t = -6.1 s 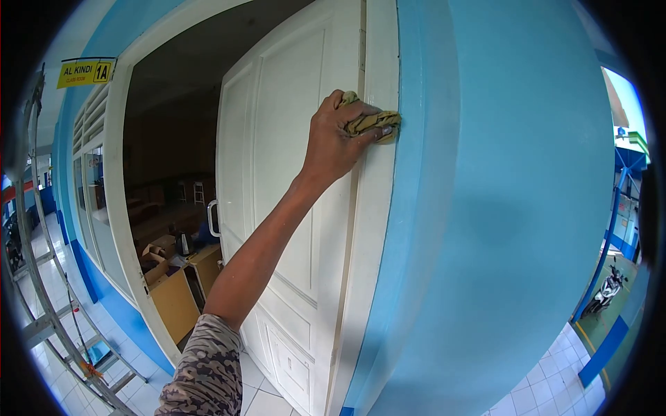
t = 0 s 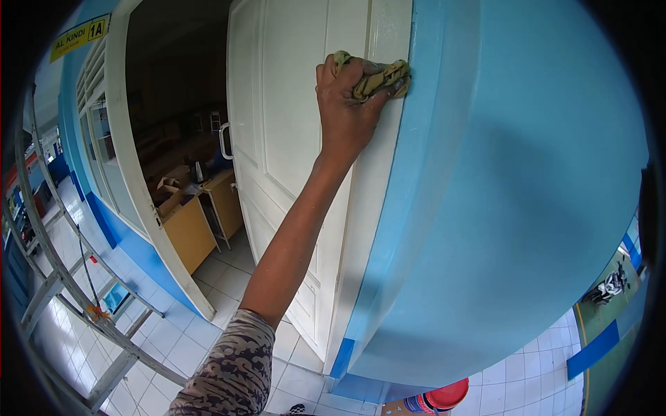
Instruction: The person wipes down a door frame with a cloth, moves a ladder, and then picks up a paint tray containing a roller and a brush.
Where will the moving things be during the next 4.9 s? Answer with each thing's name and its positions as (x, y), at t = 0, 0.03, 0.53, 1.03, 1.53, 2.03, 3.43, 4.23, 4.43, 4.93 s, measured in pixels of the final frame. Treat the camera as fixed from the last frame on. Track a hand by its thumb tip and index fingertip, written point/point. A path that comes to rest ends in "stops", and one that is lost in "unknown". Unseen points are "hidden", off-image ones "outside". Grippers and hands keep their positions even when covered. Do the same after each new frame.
crumpled olive-yellow cloth: hidden hidden hidden (295, 354) (284, 390) (226, 401) (256, 397) (389, 54) (392, 66) (384, 134)

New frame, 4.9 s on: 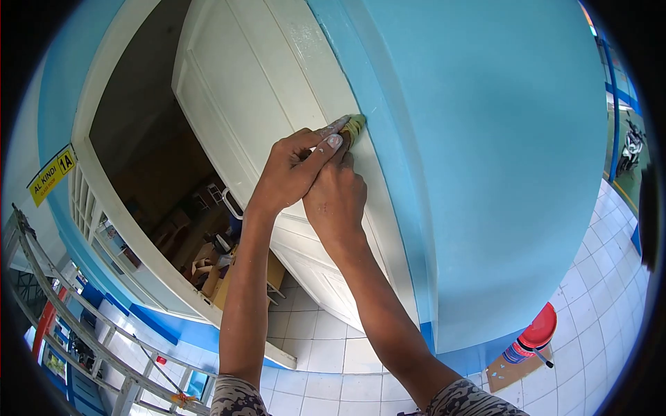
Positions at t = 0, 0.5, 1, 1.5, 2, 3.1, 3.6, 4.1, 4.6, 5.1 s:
crumpled olive-yellow cloth: (353, 128) (380, 198) (395, 246) (402, 280) hidden hidden hidden hidden hidden outside
aluminium stepladder: (88, 345) (88, 345) (88, 345) (88, 345) (88, 345) (88, 345) (88, 345) (88, 345) (88, 345) (122, 380)
left hand: (336, 140)/(339, 146) (361, 211)/(364, 215) (378, 258)/(383, 254) (390, 291)/(396, 282) (397, 360)/(390, 364) unknown
right hand: (315, 169)/(328, 159) (341, 226)/(357, 215) (360, 266)/(375, 256) (371, 296)/(384, 284) (377, 367)/(379, 371) unknown

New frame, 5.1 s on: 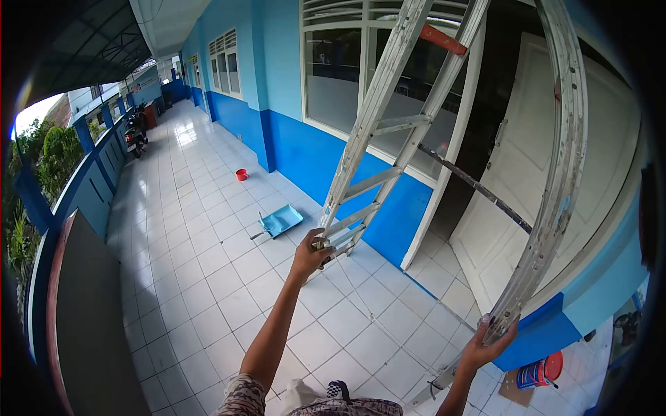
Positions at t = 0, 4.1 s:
aluminium stepladder: (458, 177) (369, 339)

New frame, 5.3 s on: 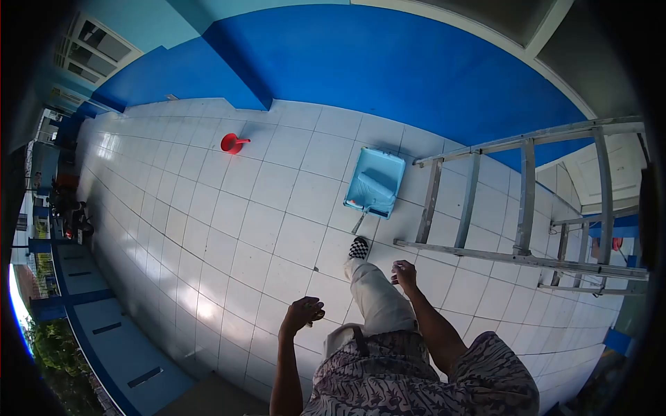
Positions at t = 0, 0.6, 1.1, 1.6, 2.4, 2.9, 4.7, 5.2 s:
crumpled olive-yellow cloth: (310, 320) (323, 200) (351, 182) (340, 176) (239, 138) (197, 131) (188, 127) (173, 141)
light blue paint tray: (376, 182) (376, 182) (374, 179) (362, 173) (257, 123) (210, 115) (194, 118) (193, 117)
blue paint roller: (375, 188) (375, 188) (375, 188) (363, 182) (264, 133) (217, 124) (201, 129) (209, 134)
paintbrush with red-tipped handle: (354, 204) (354, 204) (354, 204) (343, 202) (241, 152) (195, 136) (177, 126) (175, 122)
left hand: (321, 304)/(318, 301) (328, 194)/(327, 198) (352, 175)/(352, 173) (337, 170)/(340, 170) (236, 134)/(239, 134) (194, 128)/(197, 129) (188, 123)/(190, 124) (176, 136)/(176, 140)
right hand: (395, 266)/(394, 266) (368, 222)/(377, 220) (401, 204)/(397, 205) (391, 200)/(387, 199) (299, 133)/(293, 136) (244, 117)/(240, 123) (210, 142)/(210, 143) (185, 155)/(188, 156)

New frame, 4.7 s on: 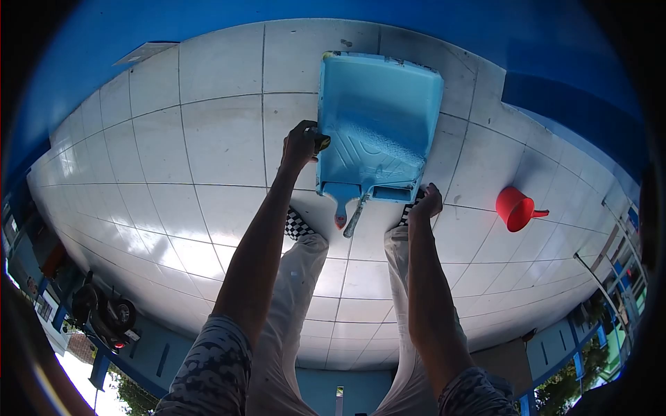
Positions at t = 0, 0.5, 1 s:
crumpled olive-yellow cloth: (322, 142) (311, 227) (352, 239)
left hand: (314, 130)/(317, 125) (316, 207)/(313, 214) (359, 219)/(356, 232)
right hand: (430, 186)/(423, 183) (348, 225)/(351, 220) (367, 222)/(373, 218)

